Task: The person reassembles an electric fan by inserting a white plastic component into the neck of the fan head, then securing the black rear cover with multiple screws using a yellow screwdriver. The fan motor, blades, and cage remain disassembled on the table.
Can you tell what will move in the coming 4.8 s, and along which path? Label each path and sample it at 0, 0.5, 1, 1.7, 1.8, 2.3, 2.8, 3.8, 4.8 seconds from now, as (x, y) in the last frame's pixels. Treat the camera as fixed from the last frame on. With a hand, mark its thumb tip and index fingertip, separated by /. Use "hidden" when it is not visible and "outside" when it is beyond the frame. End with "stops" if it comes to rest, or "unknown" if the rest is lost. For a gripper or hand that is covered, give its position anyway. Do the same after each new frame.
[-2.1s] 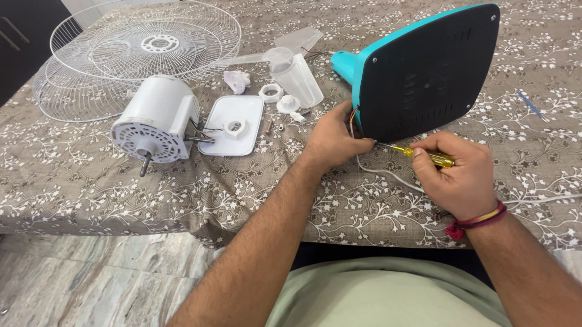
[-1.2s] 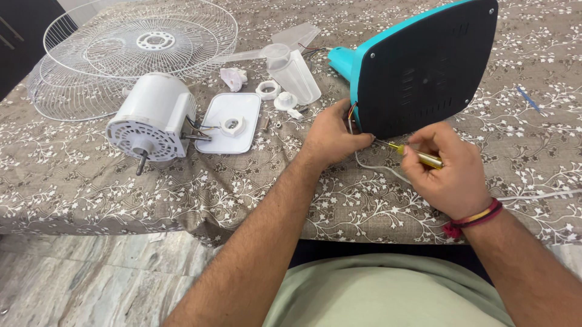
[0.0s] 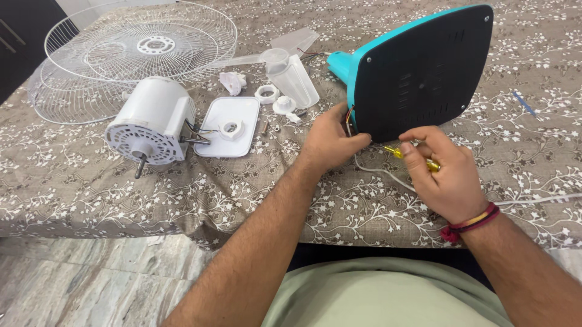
teal fan base with black cover: (415, 76) (413, 77) (415, 74) (413, 74) (413, 74) (416, 75) (396, 80) stops
yellow screwdriver: (409, 156) (409, 158) (410, 155) (409, 155) (407, 157) (407, 153) (397, 162) (393, 160) (392, 162)
left hand: (366, 138)/(359, 107) (368, 140)/(357, 111) (370, 138)/(357, 112) (368, 138)/(356, 110) (368, 139)/(356, 110) (364, 140)/(355, 112) (349, 146)/(338, 117) stops
right hand: (405, 147)/(405, 139) (396, 158)/(397, 155) (394, 161)/(400, 154) (399, 156)/(400, 149) (395, 160)/(395, 153) (386, 157)/(388, 150) (385, 159)/(388, 157) (389, 152)/(386, 151) (387, 157)/(384, 151)

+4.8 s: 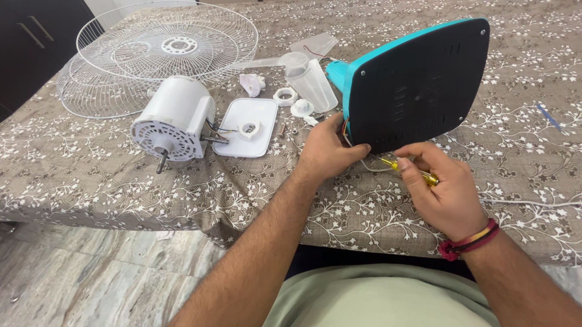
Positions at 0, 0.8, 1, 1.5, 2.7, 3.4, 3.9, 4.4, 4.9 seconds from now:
yellow screwdriver: (407, 169) (408, 170) (408, 172) (410, 171) (488, 148) stops
small metal screw: hidden hidden hidden hidden hidden hidden (369, 154) (372, 155) (374, 142)
left hand: (365, 151)/(353, 123) (367, 152)/(355, 125) (368, 151)/(355, 124) (368, 152)/(353, 121) (367, 147)/(357, 123) (368, 140)/(359, 126) (368, 140)/(361, 126) (368, 140)/(359, 125) (358, 130)/(334, 98)
right hand: (402, 164)/(399, 157) (397, 170)/(405, 162) (396, 176)/(395, 169) (401, 168)/(405, 168) (424, 151)/(426, 143) (368, 156)/(372, 150) (370, 159)/(375, 152) (373, 158)/(375, 151) (377, 146)/(374, 142)

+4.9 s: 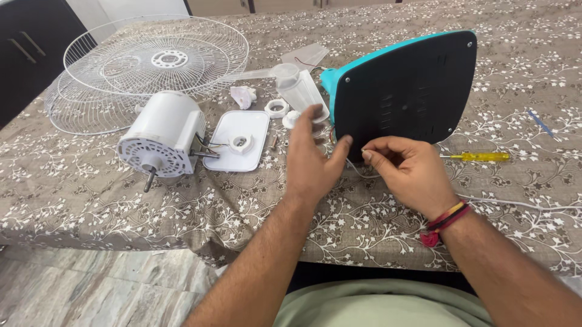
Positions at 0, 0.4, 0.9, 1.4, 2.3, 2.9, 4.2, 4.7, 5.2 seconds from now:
teal fan base with black cover: (400, 98) (400, 98) (400, 98) (400, 98) (400, 98) (400, 98) (400, 98) (403, 94) (383, 98)
yellow screwdriver: (477, 156) (477, 156) (477, 156) (477, 156) (477, 156) (477, 156) (477, 156) (477, 156) (466, 152)
small metal screw: (363, 150) (372, 150) (360, 142) hidden hidden (352, 170) hidden hidden hidden
left hand: (347, 138)/(321, 107) (370, 157)/(372, 147) (349, 142)/(349, 141) (339, 167)/(340, 160) (342, 168)/(340, 164) (348, 177)/(357, 163) (242, 127)/(238, 117) (368, 144)/(334, 115) (328, 117)/(311, 103)
right hand: (367, 155)/(363, 150) (371, 155)/(361, 154) (373, 155)/(360, 148) (345, 206)/(343, 189) (348, 192)/(347, 188) (356, 173)/(364, 171) (408, 144)/(407, 134) (423, 147)/(418, 135) (431, 138)/(447, 126)

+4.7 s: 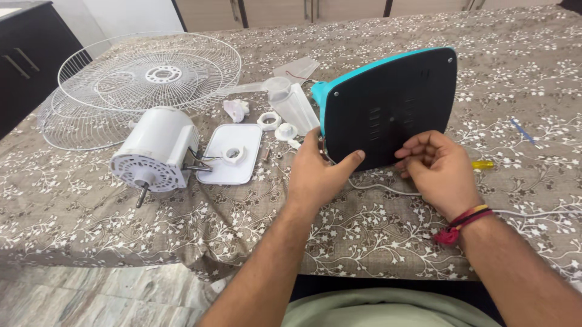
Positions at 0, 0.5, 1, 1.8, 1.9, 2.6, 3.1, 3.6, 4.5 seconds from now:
teal fan base with black cover: (386, 110) (367, 113) (348, 116) (347, 118) (358, 116) (381, 116) (383, 113) (385, 129) (383, 114)
yellow screwdriver: (477, 164) (455, 162) (436, 160) (433, 171) (430, 168) (462, 143) (464, 142) (460, 157) (490, 141)
left hand: (356, 157)/(322, 130) (316, 133)/(300, 119) (304, 141)/(267, 122) (324, 149)/(272, 125) (324, 152)/(284, 122) (310, 164)/(306, 123) (305, 139)/(309, 137) (336, 159)/(297, 121) (347, 154)/(325, 135)
right hand: (409, 158)/(403, 147) (416, 150)/(431, 138) (418, 164)/(422, 144) (404, 180)/(411, 178) (400, 183)/(415, 186) (428, 151)/(429, 137) (435, 147)/(430, 139) (421, 178)/(425, 151) (452, 139)/(452, 123)

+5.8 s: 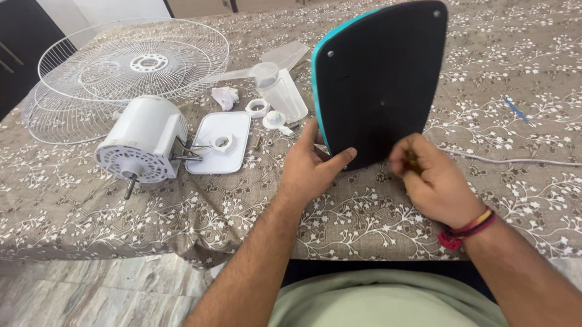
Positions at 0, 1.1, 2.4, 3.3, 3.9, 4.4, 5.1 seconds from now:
teal fan base with black cover: (378, 87) (374, 95) stops
yellow screwdriver: (410, 160) (387, 184) (392, 192) (392, 192) (383, 188) (388, 186) (388, 178)
left hand: (351, 154)/(329, 123) (347, 154)/(332, 128) (348, 155)/(337, 132) stops
right hand: (410, 174)/(395, 160) (392, 188)/(386, 177) (388, 193)/(384, 190) (386, 189)/(383, 187) (381, 183)/(379, 189) (376, 184)/(382, 180) (388, 168)/(386, 167)

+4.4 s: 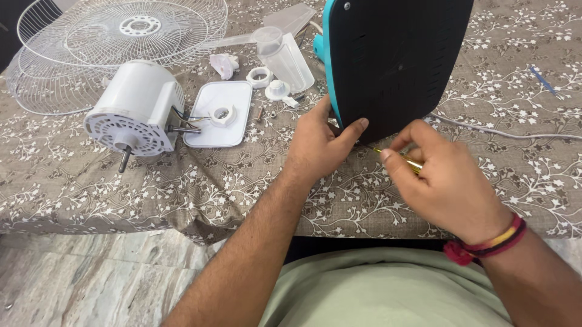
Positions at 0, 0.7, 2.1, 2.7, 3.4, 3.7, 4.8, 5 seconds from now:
right hand: (391, 158)/(397, 154) (404, 140)/(403, 139) (389, 173)/(381, 175) (404, 153)/(401, 156) (403, 166)/(410, 164) (407, 164)/(414, 165) (400, 155)/(405, 158) (393, 161)/(394, 160)

